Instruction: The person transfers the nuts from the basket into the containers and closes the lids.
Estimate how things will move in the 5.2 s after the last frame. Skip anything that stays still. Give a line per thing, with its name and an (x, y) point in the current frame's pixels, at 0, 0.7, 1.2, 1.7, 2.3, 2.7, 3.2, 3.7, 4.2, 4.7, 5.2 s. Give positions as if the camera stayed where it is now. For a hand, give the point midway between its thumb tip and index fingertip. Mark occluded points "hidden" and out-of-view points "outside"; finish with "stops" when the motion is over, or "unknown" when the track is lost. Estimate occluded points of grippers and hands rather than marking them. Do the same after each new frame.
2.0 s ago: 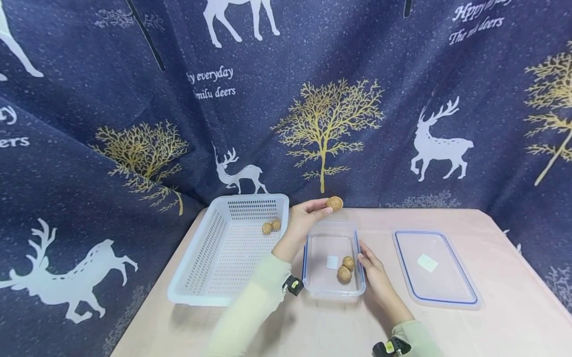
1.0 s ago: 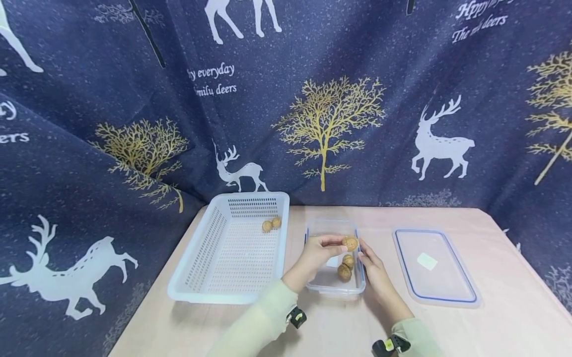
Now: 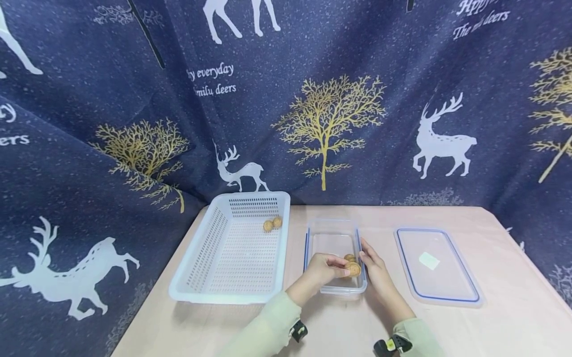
brown walnut: (354, 269) (353, 279) (353, 284) stops
left hand: (349, 271) (349, 279) (348, 274) (349, 254) (332, 216) (304, 195) (279, 196) (265, 206) (263, 214) (264, 224) (267, 226)

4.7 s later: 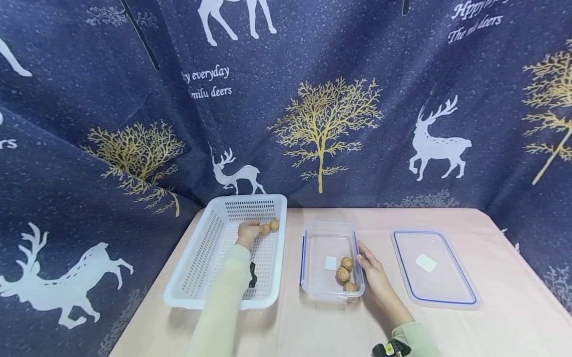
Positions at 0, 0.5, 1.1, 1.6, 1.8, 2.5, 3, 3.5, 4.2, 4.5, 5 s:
brown walnut: (265, 229) (265, 229) (265, 226) (262, 222) (261, 220) (263, 208) (269, 202) (284, 194) (310, 198) (321, 204) (332, 222)
left hand: (260, 227) (264, 228) (262, 225) (259, 222) (258, 220) (260, 208) (266, 201) (280, 194) (306, 198) (318, 204) (329, 223)

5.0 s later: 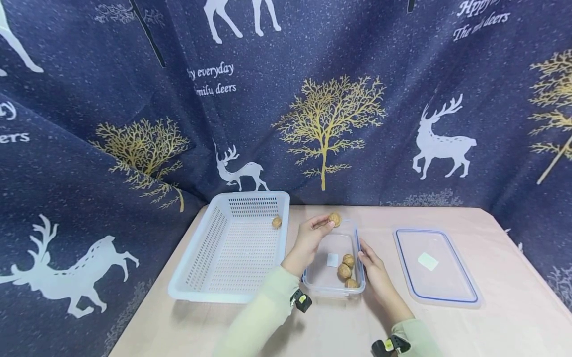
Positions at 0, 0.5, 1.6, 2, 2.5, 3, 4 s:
brown walnut: (334, 219) (339, 237) (348, 248) stops
left hand: (331, 221) (337, 238) (341, 246) (339, 246) (340, 238) (335, 209) (280, 183)

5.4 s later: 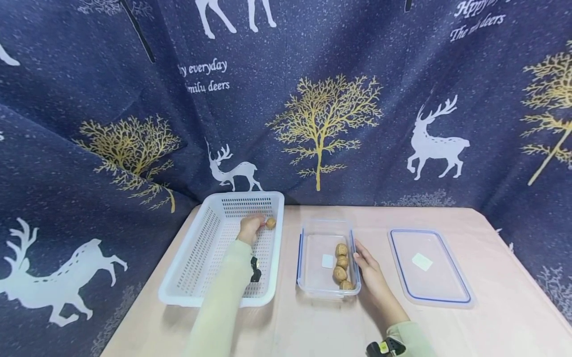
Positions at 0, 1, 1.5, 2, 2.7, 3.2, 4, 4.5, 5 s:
brown walnut: (271, 223) (271, 223) (271, 223) (269, 221) (265, 212) (266, 204) (277, 194) (299, 196) (318, 208)
left hand: (264, 220) (269, 223) (269, 223) (267, 221) (263, 213) (264, 205) (274, 196) (295, 197) (314, 210)

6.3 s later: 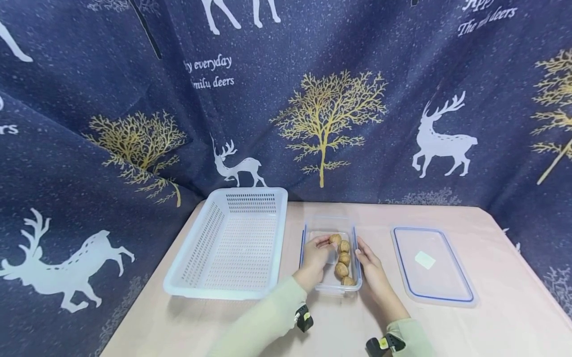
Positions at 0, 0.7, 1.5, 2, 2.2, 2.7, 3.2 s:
brown walnut: (335, 240) (334, 247) (334, 252) stops
left hand: (334, 242) (333, 248) (329, 247) (330, 240) (331, 236) (349, 235) (391, 246)

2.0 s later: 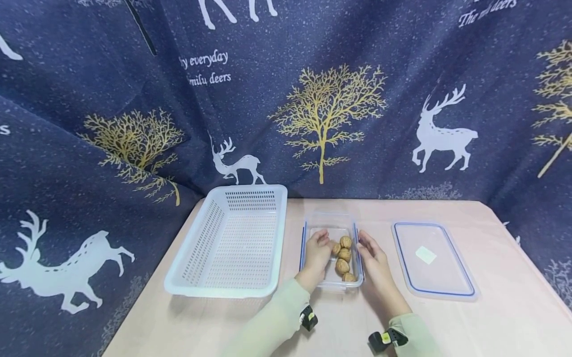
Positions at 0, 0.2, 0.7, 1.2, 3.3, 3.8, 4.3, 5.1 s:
clear lid with blue rim: (433, 259) (433, 259) (433, 259) (433, 259) (430, 255) (421, 246) (402, 232) (377, 226)
left hand: (330, 237) (332, 233) (349, 232) (391, 242) (409, 264) (400, 255) (383, 241) (357, 233)
right hand: (359, 238) (363, 237) (384, 232) (422, 232) (462, 251) (454, 243) (432, 235) (405, 229)

